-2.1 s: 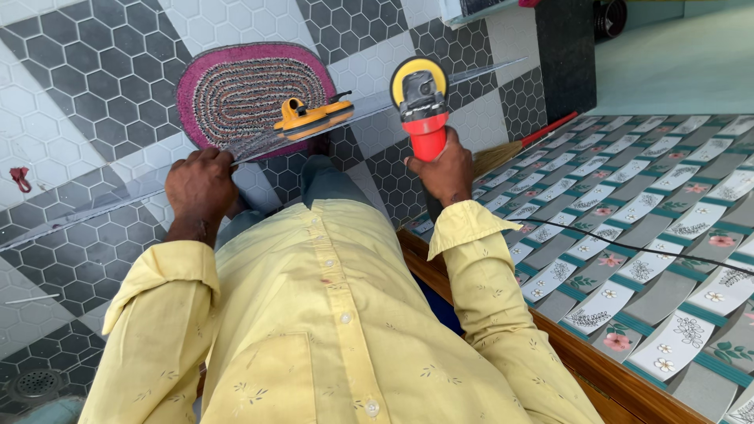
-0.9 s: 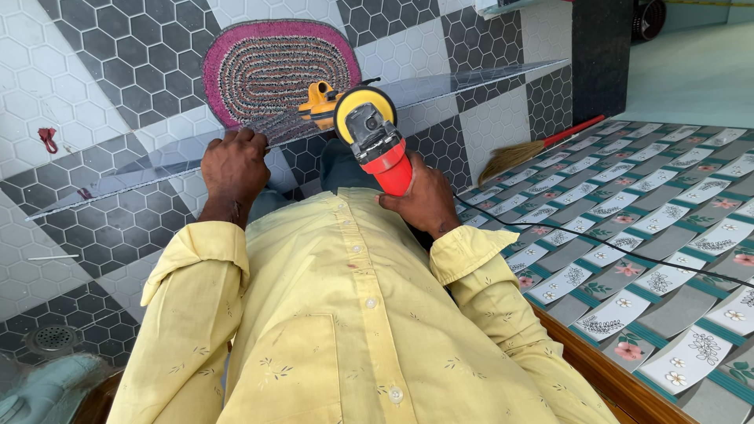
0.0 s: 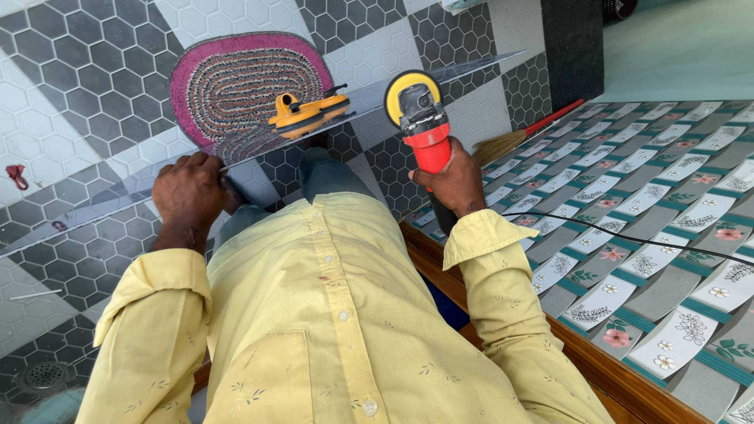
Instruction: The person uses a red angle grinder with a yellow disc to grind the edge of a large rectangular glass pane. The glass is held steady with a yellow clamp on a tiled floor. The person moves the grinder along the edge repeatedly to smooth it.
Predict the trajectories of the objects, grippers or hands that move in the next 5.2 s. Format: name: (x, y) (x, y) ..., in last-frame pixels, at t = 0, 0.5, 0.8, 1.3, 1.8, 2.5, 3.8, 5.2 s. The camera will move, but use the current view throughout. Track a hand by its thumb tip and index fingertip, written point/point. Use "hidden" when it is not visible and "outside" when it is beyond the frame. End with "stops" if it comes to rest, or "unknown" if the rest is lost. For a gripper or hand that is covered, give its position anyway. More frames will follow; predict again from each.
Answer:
red angle grinder with yellow disc: (425, 133) (470, 111) (505, 101) (510, 118) (366, 175) (355, 180) (492, 101) (370, 185)
large rectangular glass pane: (271, 139) (264, 148) (268, 150) (271, 147) (271, 155) (265, 160) (266, 142) (289, 158)
left hand: (220, 179)/(216, 173) (201, 186)/(197, 186) (195, 192)/(195, 188) (212, 184)/(214, 180) (236, 181)/(233, 180) (234, 185)/(233, 184) (196, 185)/(196, 185) (256, 179)/(256, 178)
right hand: (412, 177)/(432, 149) (449, 149)/(469, 127) (482, 133)/(500, 118) (482, 153)/(504, 131) (363, 219)/(381, 176) (350, 224)/(371, 184) (468, 132)/(483, 118) (363, 225)/(383, 184)

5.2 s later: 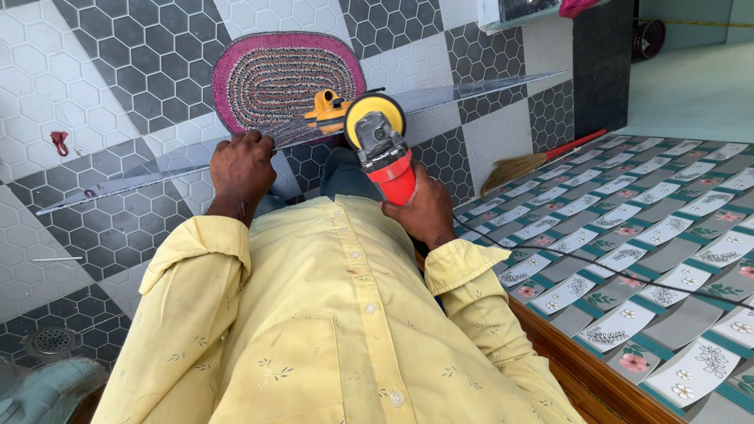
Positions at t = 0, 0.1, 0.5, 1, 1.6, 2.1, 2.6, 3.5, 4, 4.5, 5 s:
red angle grinder with yellow disc: (388, 164) (382, 163) (391, 152) (460, 99) (561, 62) (558, 112) (394, 132) (441, 154) (460, 166) (477, 188) (448, 198)
large rectangular glass pane: (302, 132) (300, 131) (299, 127) (300, 102) (311, 94) (311, 117) (287, 115) (286, 166) (266, 170) (258, 185) (271, 167)
left hand: (267, 153)/(267, 152) (268, 152)/(266, 151) (267, 152)/(265, 149) (252, 135)/(252, 132) (244, 127)/(244, 126) (263, 144)/(261, 138) (262, 135)/(265, 132) (285, 148)/(288, 148) (158, 131)/(164, 139) (115, 169)/(97, 156) (140, 170)/(125, 155)
right hand: (379, 206)/(402, 163) (376, 207)/(399, 163) (382, 198)/(408, 159) (439, 141)/(462, 113) (529, 93)/(547, 77) (528, 142)/(547, 119) (390, 174)/(406, 144) (418, 183)/(422, 168) (451, 184)/(457, 170) (452, 199)/(458, 183) (434, 229)/(427, 199)

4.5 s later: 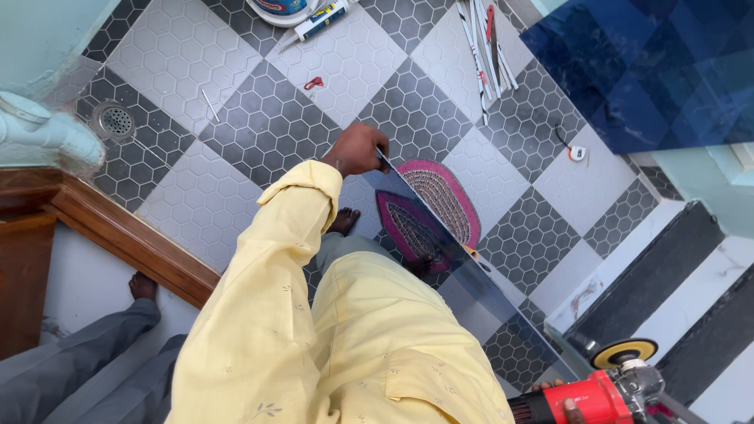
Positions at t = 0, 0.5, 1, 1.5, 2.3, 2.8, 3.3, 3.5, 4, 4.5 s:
red angle grinder with yellow disc: (603, 397) (590, 389) (514, 281) (453, 211) (442, 196) (445, 193) (442, 193) (442, 193) (446, 195) (456, 200)
large rectangular glass pane: (457, 257) (463, 248) (486, 243) (519, 210) (511, 211) (511, 207) (511, 209) (514, 207) (516, 206) (520, 197)
left hand: (387, 173)/(385, 159) (386, 180)/(386, 164) (381, 181)/(391, 177) (402, 169)/(419, 167) (403, 169)/(414, 168) (403, 168)/(418, 166) (404, 166)/(418, 166) (405, 166)/(418, 164) (405, 164)/(420, 161) (411, 158)/(425, 153)
right hand: (577, 387)/(584, 378) (564, 402)/(564, 372) (476, 296)/(501, 284) (428, 227)/(457, 218) (415, 215)/(444, 208) (417, 214)/(443, 206) (414, 213)/(440, 207) (412, 214)/(440, 206) (417, 214)/(443, 208) (426, 219)/(451, 213)

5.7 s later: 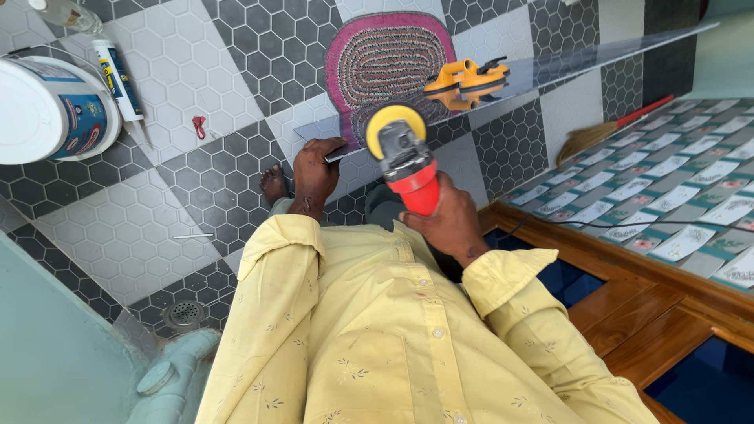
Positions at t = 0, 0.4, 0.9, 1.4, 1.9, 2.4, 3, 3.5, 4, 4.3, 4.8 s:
red angle grinder with yellow disc: (410, 173) (420, 171) (415, 176) (412, 174) (404, 173) (511, 129) (607, 60) (535, 117) (425, 155) (469, 140) (596, 72)
large rectangular glass pane: (469, 95) (466, 94) (466, 91) (461, 88) (468, 83) (480, 84) (499, 65) (491, 67) (487, 65) (499, 63) (510, 49)
left hand: (337, 155)/(345, 142) (336, 153)/(341, 139) (337, 148)/(341, 136) (334, 146)/(338, 135) (331, 143)/(338, 131) (341, 139)/(344, 126) (351, 130)/(354, 118) (349, 131)/(350, 117) (348, 130)/(351, 117) (351, 127)/(355, 113) (350, 120)/(352, 108)
right hand: (402, 216)/(424, 179) (410, 215)/(432, 179) (404, 220)/(428, 178) (401, 219)/(423, 180) (397, 216)/(418, 173) (489, 170)/(510, 145) (576, 100)/(591, 82) (510, 158)/(532, 125) (422, 199)/(442, 155) (456, 181)/(481, 146) (562, 113)/(577, 91)

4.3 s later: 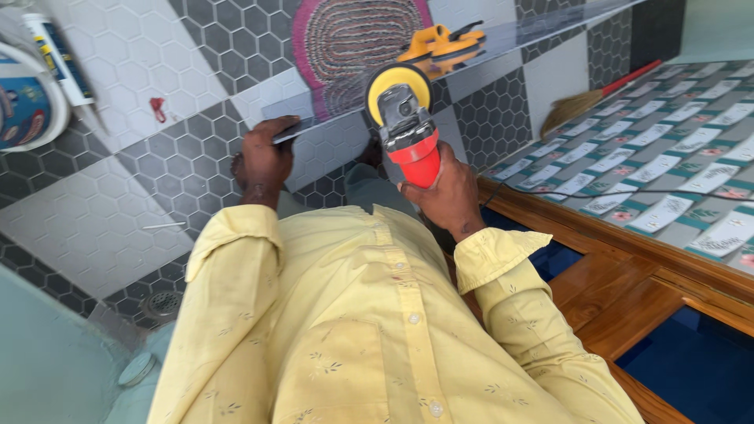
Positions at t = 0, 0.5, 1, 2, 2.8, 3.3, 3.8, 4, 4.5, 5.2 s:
red angle grinder with yellow disc: (411, 144) (541, 70) (509, 108) (396, 150) (534, 63) (544, 70) (562, 60) (590, 46) (540, 70) (548, 75)
large rectangular glass pane: (443, 64) (455, 49) (435, 57) (441, 62) (460, 51) (464, 45) stops
right hand: (399, 187)/(425, 150) (511, 114)/(525, 91) (482, 147)/(500, 115) (387, 196)/(411, 154) (504, 105)/(529, 79) (518, 113)/(543, 83) (532, 102)/(558, 76) (554, 86)/(580, 62) (519, 111)/(547, 82) (524, 117)/(544, 86)

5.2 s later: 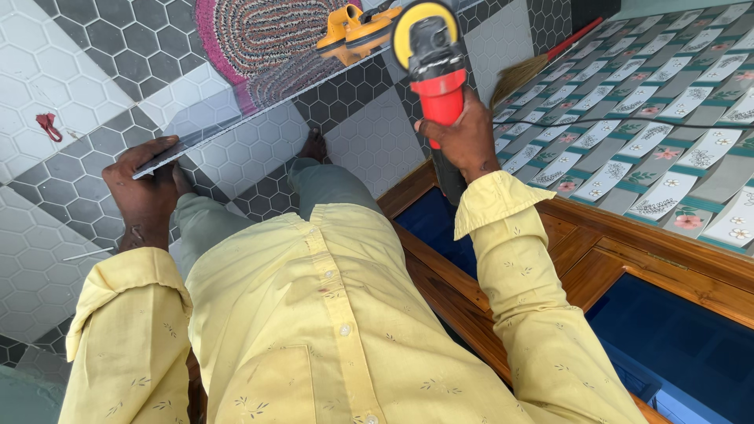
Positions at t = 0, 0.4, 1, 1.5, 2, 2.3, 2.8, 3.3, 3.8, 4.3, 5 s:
red angle grinder with yellow disc: (437, 80) (415, 95) (459, 75) (334, 167) (240, 205) (219, 209) (239, 198) (292, 160) (369, 116) (465, 53) (219, 165)
large rectangular glass pane: (359, 51) (357, 58) (350, 58) (333, 78) (311, 92) (306, 96) (310, 97) (323, 71) (328, 70) (353, 48) (300, 51)
left hand: (171, 155)/(173, 142) (182, 150)/(181, 141) (178, 152)/(174, 137) (194, 155)/(190, 143) (188, 161)/(192, 145) (185, 166)/(189, 149) (187, 161)/(189, 147) (177, 156)/(176, 143) (171, 150)/(172, 137) (173, 142)/(174, 127) (145, 137)/(144, 121)
right hand: (417, 126)/(435, 92) (400, 140)/(417, 109) (431, 119)/(451, 88) (314, 219)/(322, 177) (235, 255)/(250, 202) (218, 258)/(237, 206) (233, 248)/(252, 198) (283, 208)/(300, 165) (351, 161)/(364, 130) (436, 94)/(452, 63) (221, 215)/(235, 160)

